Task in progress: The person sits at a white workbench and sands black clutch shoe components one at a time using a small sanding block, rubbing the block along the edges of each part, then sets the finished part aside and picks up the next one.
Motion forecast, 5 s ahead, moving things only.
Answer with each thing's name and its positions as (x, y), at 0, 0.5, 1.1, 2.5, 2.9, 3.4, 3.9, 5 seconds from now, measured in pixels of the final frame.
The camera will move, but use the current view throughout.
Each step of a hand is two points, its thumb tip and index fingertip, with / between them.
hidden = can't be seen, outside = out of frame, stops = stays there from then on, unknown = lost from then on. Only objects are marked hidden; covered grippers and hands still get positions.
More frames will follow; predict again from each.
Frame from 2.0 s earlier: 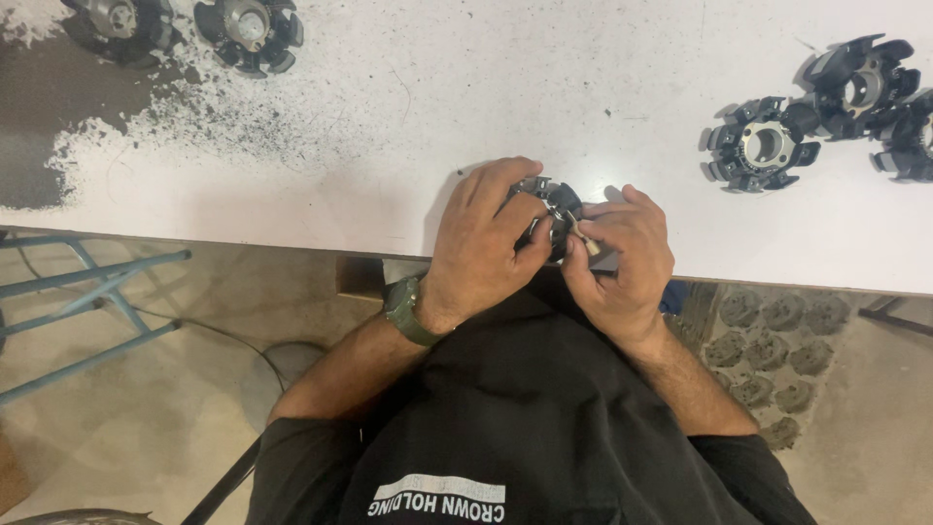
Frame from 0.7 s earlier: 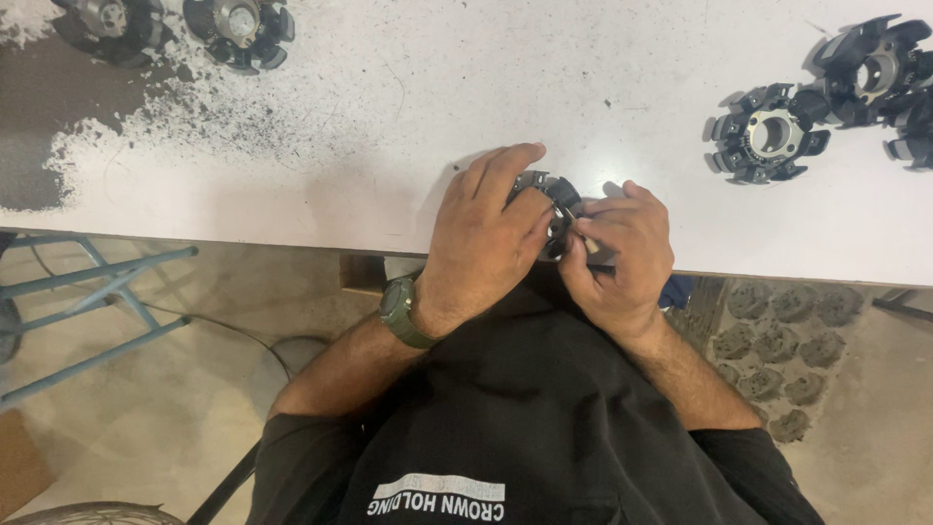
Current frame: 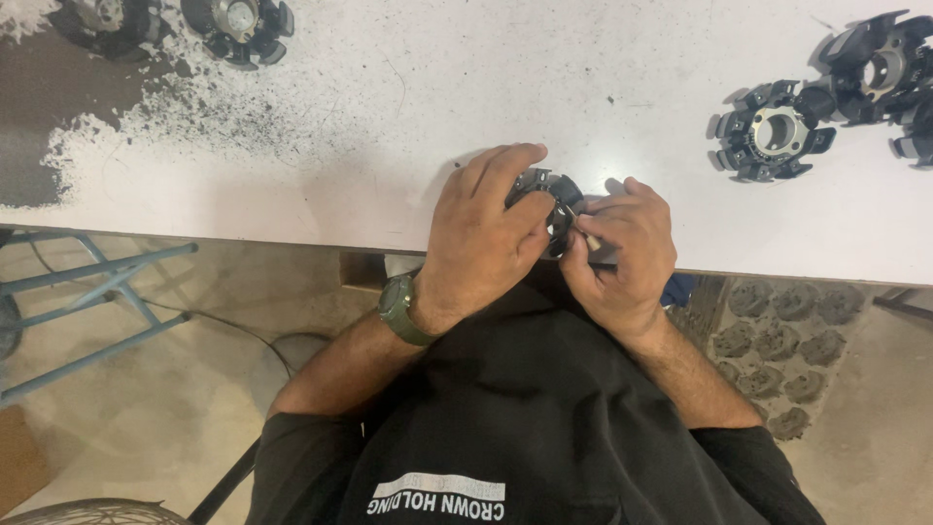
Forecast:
small blade with taped grip: (586, 235) (596, 235) (583, 232) (589, 213) (589, 216) (574, 230) (571, 227) (622, 134)
black lobed ring part: (542, 213) (547, 214) (548, 214) (541, 217) (543, 221) (548, 222) (545, 222) (591, 222)
left hand: (542, 221)/(546, 202) (547, 220)/(549, 208) (545, 212)/(545, 204) (523, 206)/(524, 190) (539, 193)/(540, 170) (526, 204)/(527, 191) (523, 212)/(520, 203) (438, 166)/(433, 156)
right hand: (575, 227)/(587, 220) (587, 227)/(597, 219) (575, 225)/(582, 220) (578, 208)/(593, 200) (577, 211)/(592, 204) (565, 222)/(573, 217) (561, 225)/(572, 222) (558, 258)/(585, 232)

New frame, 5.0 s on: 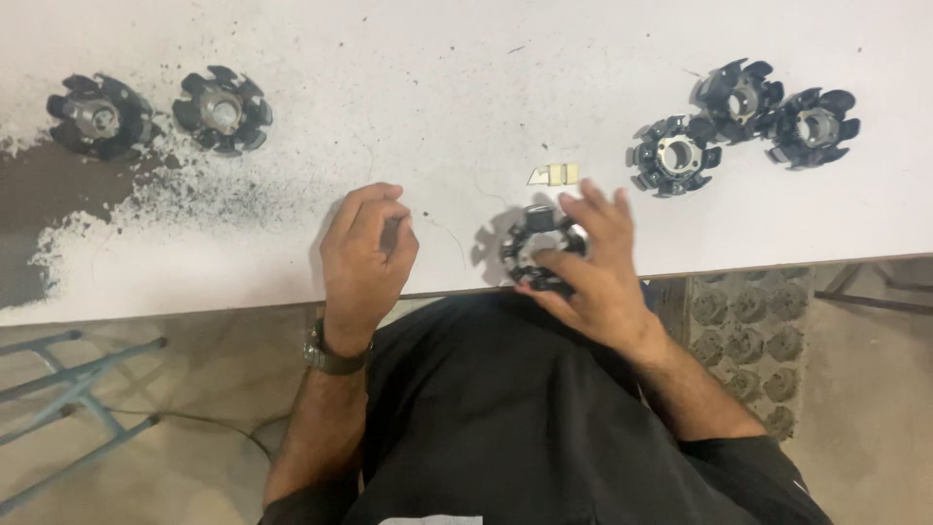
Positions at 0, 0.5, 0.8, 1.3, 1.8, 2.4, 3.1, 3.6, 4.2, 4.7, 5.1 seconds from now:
small blade with taped grip: (554, 175) (554, 175) (554, 175) (554, 175) (542, 172) (596, 166) (589, 206) (570, 222) (555, 248) (552, 255) (547, 255)
black lobed ring part: (544, 249) (694, 150) (746, 154) (804, 47) (804, 47) (804, 47) (804, 47) (804, 47) hidden hidden hidden
black lobed ring part: (676, 156) (676, 156) (724, 159) (750, 82) stops
black lobed ring part: (223, 111) (223, 111) (223, 111) (223, 111) (219, 104) (454, 207) (527, 226) (514, 230) (517, 237) stops
left hand: (405, 221)/(400, 212) (409, 224)/(407, 216) (408, 226)/(404, 216) (396, 219)/(391, 210) (226, 114)/(127, 61) (446, 257)/(444, 146) (522, 276)/(549, 241) (534, 264)/(531, 205) (515, 241)/(513, 226) (509, 245)/(508, 231) (516, 241)/(513, 231)
right hand: (523, 288)/(542, 261) (623, 193)/(671, 169) (654, 179)/(705, 159) (754, 111)/(805, 74) (560, 176)/(558, 161) (615, 161)/(619, 156) (606, 205)/(613, 198) (576, 238)/(586, 215) (552, 255)/(563, 240) (541, 254)/(546, 240) (535, 251)/(541, 238)

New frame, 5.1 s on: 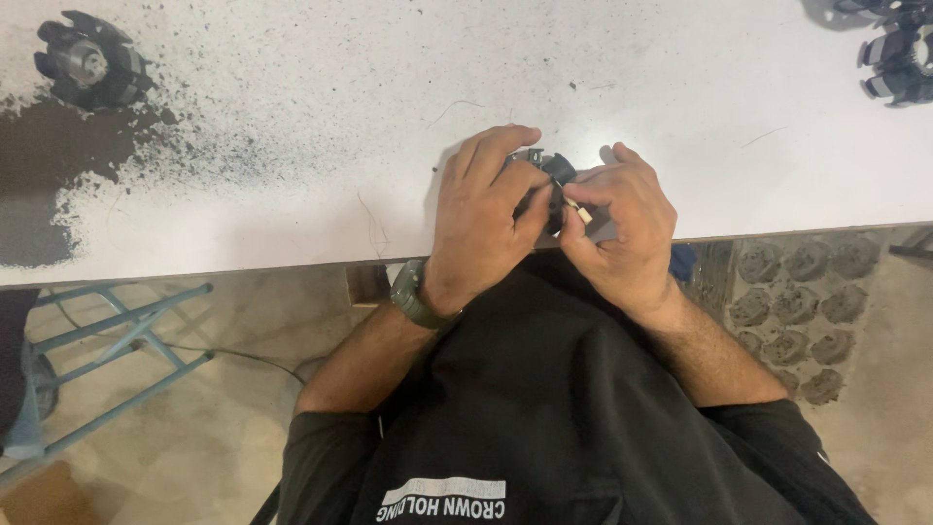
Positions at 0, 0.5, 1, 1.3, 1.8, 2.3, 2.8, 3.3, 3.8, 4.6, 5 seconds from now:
left hand: (544, 194)/(542, 183) (532, 187)/(528, 181) (541, 195)/(538, 179) (537, 191)/(536, 181) (542, 194)/(534, 184) (534, 189)/(532, 179) (536, 189)/(528, 156) (536, 181)/(533, 165) (536, 175)/(534, 155) (521, 195)/(517, 184) (517, 218)/(515, 206)

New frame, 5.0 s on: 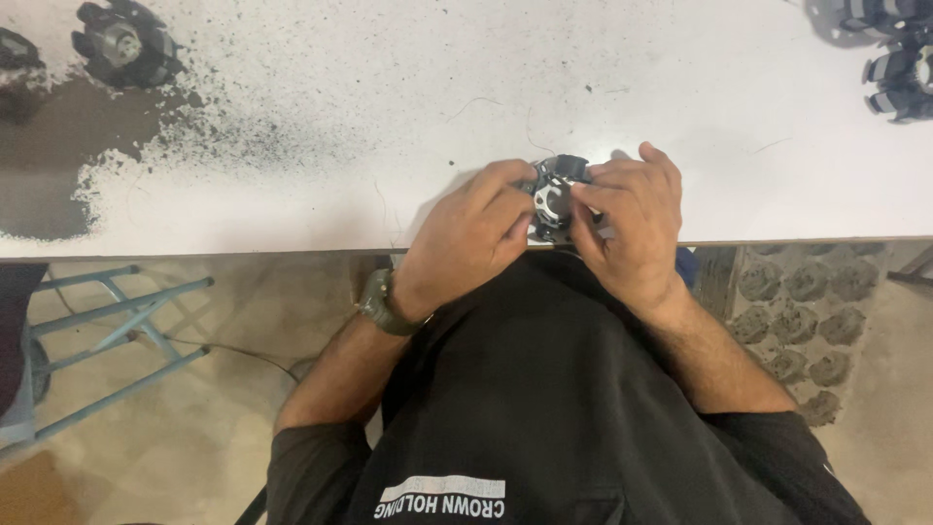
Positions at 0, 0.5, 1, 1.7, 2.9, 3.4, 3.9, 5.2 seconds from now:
small blade with taped grip: (586, 204) (708, 115) (777, 83) (623, 176) (567, 210) (568, 206) (563, 206) (576, 194)
black lobed ring part: (555, 197) (674, 124) (737, 92) stops
black lobed ring part: (125, 44) (119, 43) (332, 69) (525, 180) (527, 194) (531, 190) (531, 189) (529, 203)
left hand: (528, 217)/(528, 204) (197, 52)/outside (399, 93)/outside (538, 205)/(543, 176) (531, 207)/(529, 193) (527, 194)/(520, 182) (529, 187)/(523, 177) (522, 196)/(519, 182)
right hand: (579, 201)/(582, 190) (712, 144)/(719, 128) (775, 119)/(786, 104) (625, 189)/(649, 172) (559, 210)/(562, 194) (558, 204)/(568, 190) (559, 206)/(558, 194) (559, 191)/(567, 177)

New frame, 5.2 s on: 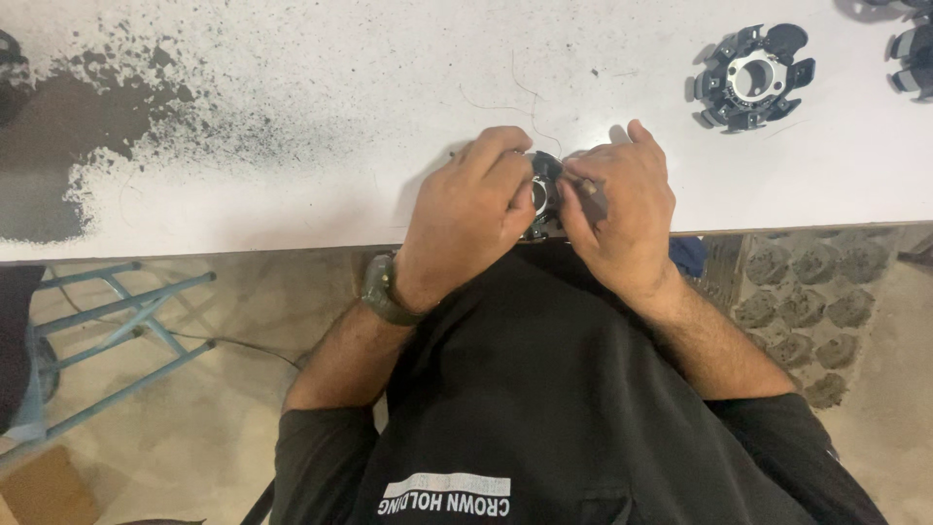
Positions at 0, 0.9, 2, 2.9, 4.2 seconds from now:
small blade with taped grip: (583, 184) (576, 185) (568, 207) (566, 196) outside
black lobed ring part: (535, 195) (538, 197) (533, 195) (531, 193) (775, 73)
left hand: (527, 187)/(524, 173) (528, 191)/(529, 174) (502, 189)/(501, 173) (504, 188)/(496, 181) (407, 150)/(401, 136)
right hand: (566, 181)/(574, 166) (559, 184)/(567, 167) (554, 199)/(559, 191) (553, 195)/(554, 188) (690, 125)/(750, 94)

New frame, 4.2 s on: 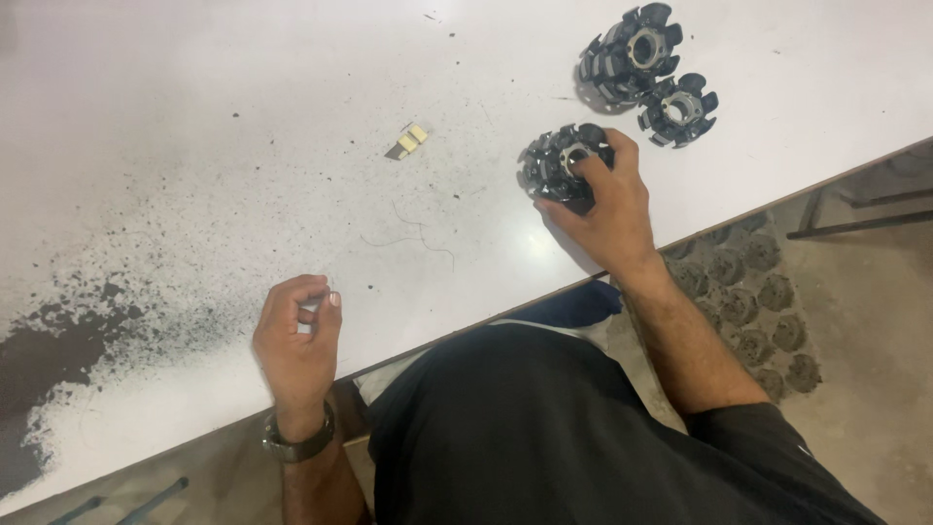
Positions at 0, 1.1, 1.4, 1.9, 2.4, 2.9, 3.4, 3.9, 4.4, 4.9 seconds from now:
black lobed ring part: (646, 42) (646, 42) (646, 42) (646, 42) (646, 42) (646, 42) (646, 42) (598, 52) (376, 314) hidden
black lobed ring part: (624, 63) (624, 63) (624, 63) (624, 63) (624, 63) (624, 63) (624, 63) (575, 70) (360, 327) hidden
black lobed ring part: (605, 80) (605, 80) (605, 80) (605, 80) (605, 80) (605, 80) (605, 80) (557, 83) (348, 337) hidden
black lobed ring part: (678, 109) (678, 109) (678, 109) (582, 187) (369, 345) (782, 79) hidden hidden hidden hidden
black lobed ring part: (551, 171) (714, 101) (694, 105) (606, 178) (385, 341) (812, 63) hidden hidden hidden hidden
black lobed ring part: (577, 159) (752, 92) (726, 97) (634, 172) (402, 338) (847, 51) hidden hidden hidden hidden
right hand: (544, 206)/(571, 175) (697, 128)/(733, 116) (670, 129)/(711, 113) (572, 209)/(611, 179) (399, 385)/(410, 347) (763, 122)/(840, 86) (755, 129)/(810, 97) (552, 109)/(588, 22) (384, 362)/(342, 308) (757, 120)/(878, 62)

